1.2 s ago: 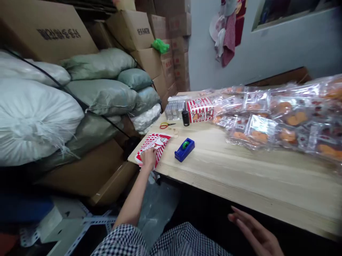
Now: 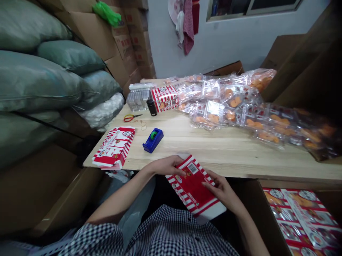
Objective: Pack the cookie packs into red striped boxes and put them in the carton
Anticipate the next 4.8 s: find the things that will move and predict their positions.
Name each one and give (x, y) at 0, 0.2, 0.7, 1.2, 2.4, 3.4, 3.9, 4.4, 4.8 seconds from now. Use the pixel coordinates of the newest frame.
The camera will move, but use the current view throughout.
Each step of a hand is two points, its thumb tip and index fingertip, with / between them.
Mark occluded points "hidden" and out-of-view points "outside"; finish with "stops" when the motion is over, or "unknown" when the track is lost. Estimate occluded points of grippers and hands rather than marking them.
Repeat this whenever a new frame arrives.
red striped box: (194, 188) (193, 177) (200, 162) (199, 169) (186, 193) (193, 197) (191, 198) (191, 203) (190, 201)
left hand: (189, 176)/(190, 176) (191, 160)/(192, 160) (192, 171)/(184, 155) (192, 172)/(193, 167) (177, 165)/(178, 163) (183, 162)/(178, 159) (183, 168)/(187, 165) (186, 175)/(189, 171) (185, 174)/(189, 172)
right hand: (204, 182)/(200, 169) (202, 174)/(202, 159) (211, 168)/(209, 161) (210, 170)/(205, 161) (204, 173)/(204, 163) (204, 165)/(205, 160) (203, 170)/(202, 168) (199, 173)/(201, 176) (198, 172)/(200, 179)

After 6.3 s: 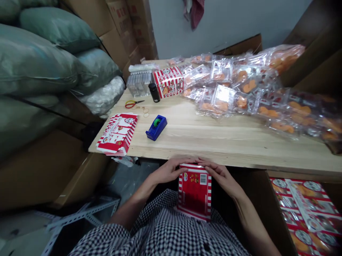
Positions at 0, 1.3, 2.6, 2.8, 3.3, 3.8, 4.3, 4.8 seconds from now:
red striped box: (194, 191) (198, 198) (194, 186) (194, 186) (201, 182) (204, 163) (195, 146) (202, 146)
left hand: (189, 169)/(197, 162) (186, 187)/(197, 179) (185, 164)/(188, 156) (155, 134)/(151, 129) (152, 130)/(150, 133) (148, 138)/(147, 141) (189, 141)/(185, 128) (201, 140)/(192, 132)
right hand: (205, 168)/(199, 164) (215, 183)/(207, 173) (200, 167)/(197, 163) (201, 165)/(198, 162) (210, 168)/(208, 161) (220, 152)/(222, 146) (205, 151)/(203, 146) (207, 150)/(204, 139)

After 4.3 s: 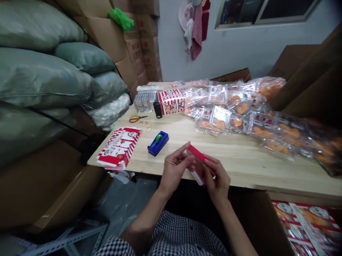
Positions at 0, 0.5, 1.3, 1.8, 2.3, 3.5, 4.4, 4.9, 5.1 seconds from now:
clear plastic cookie pack: (213, 119) (213, 119) (213, 119) (213, 118) hidden (158, 176) (170, 163) (188, 148) (195, 151)
left hand: (191, 157)/(187, 145) (202, 156)/(193, 148) (188, 154)/(189, 155) (182, 154)/(182, 147) (189, 145)/(182, 134) (153, 177)/(153, 173) (163, 159)/(162, 155) (186, 163)/(189, 148) (192, 166)/(186, 148)
right hand: (206, 168)/(204, 163) (208, 167)/(204, 156) (216, 151)/(215, 149) (220, 120)/(217, 119) unknown

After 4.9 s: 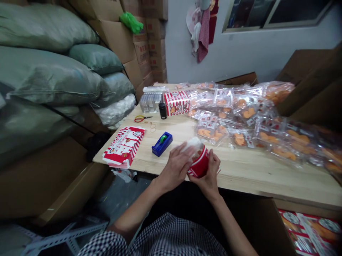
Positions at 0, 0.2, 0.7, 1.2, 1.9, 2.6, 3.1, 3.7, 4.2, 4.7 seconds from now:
red striped box: (198, 161) (202, 161) (204, 162) (200, 161) (197, 203) (194, 209) (196, 210) (196, 209) (195, 211) (195, 211)
clear plastic cookie pack: (193, 150) (202, 153) (205, 160) (199, 161) (200, 182) hidden hidden hidden hidden hidden
left hand: (192, 165)/(195, 149) (197, 168)/(191, 149) (190, 158)/(195, 158) (185, 157)/(192, 152) (187, 176)/(189, 176) (187, 186)/(191, 184) (192, 185)/(196, 184) (192, 182)/(197, 183) (188, 190)/(194, 185) (190, 191)/(196, 186)
right hand: (190, 171)/(213, 150) (191, 173)/(228, 156) (218, 161)/(216, 164) (212, 159)/(216, 161) (214, 184)/(206, 178) (211, 192)/(203, 191) (206, 189)/(202, 188) (206, 185)/(201, 184) (205, 198)/(200, 186) (205, 197)/(198, 187)

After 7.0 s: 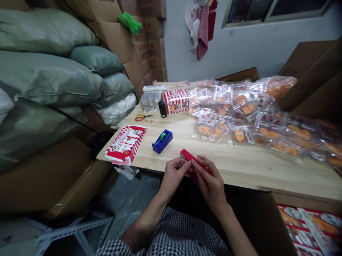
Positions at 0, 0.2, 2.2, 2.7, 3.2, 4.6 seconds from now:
red striped box: (126, 144) (126, 144) (128, 141) (149, 136) (200, 170) (196, 200)
left hand: (192, 162)/(191, 167) (190, 161)/(183, 160) (139, 142)/(135, 140) (145, 149)/(143, 143) (195, 180)/(190, 169) (184, 171)/(185, 168)

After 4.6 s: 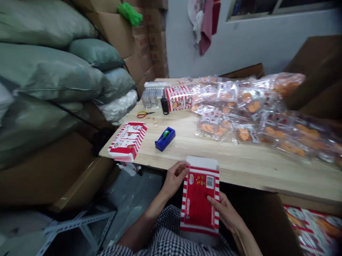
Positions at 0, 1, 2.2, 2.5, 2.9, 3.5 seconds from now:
red striped box: (201, 199) (193, 199) (195, 210) stops
left hand: (189, 170)/(190, 167) (184, 173)/(185, 176) (188, 185)/(192, 183) (192, 186)/(194, 183) (189, 185)/(196, 183) (191, 181)/(194, 180)
right hand: (208, 195)/(202, 190) (208, 179)/(204, 176) (210, 191)/(206, 188) (204, 187)/(203, 188) (207, 189)/(199, 183) (205, 186)/(200, 181)

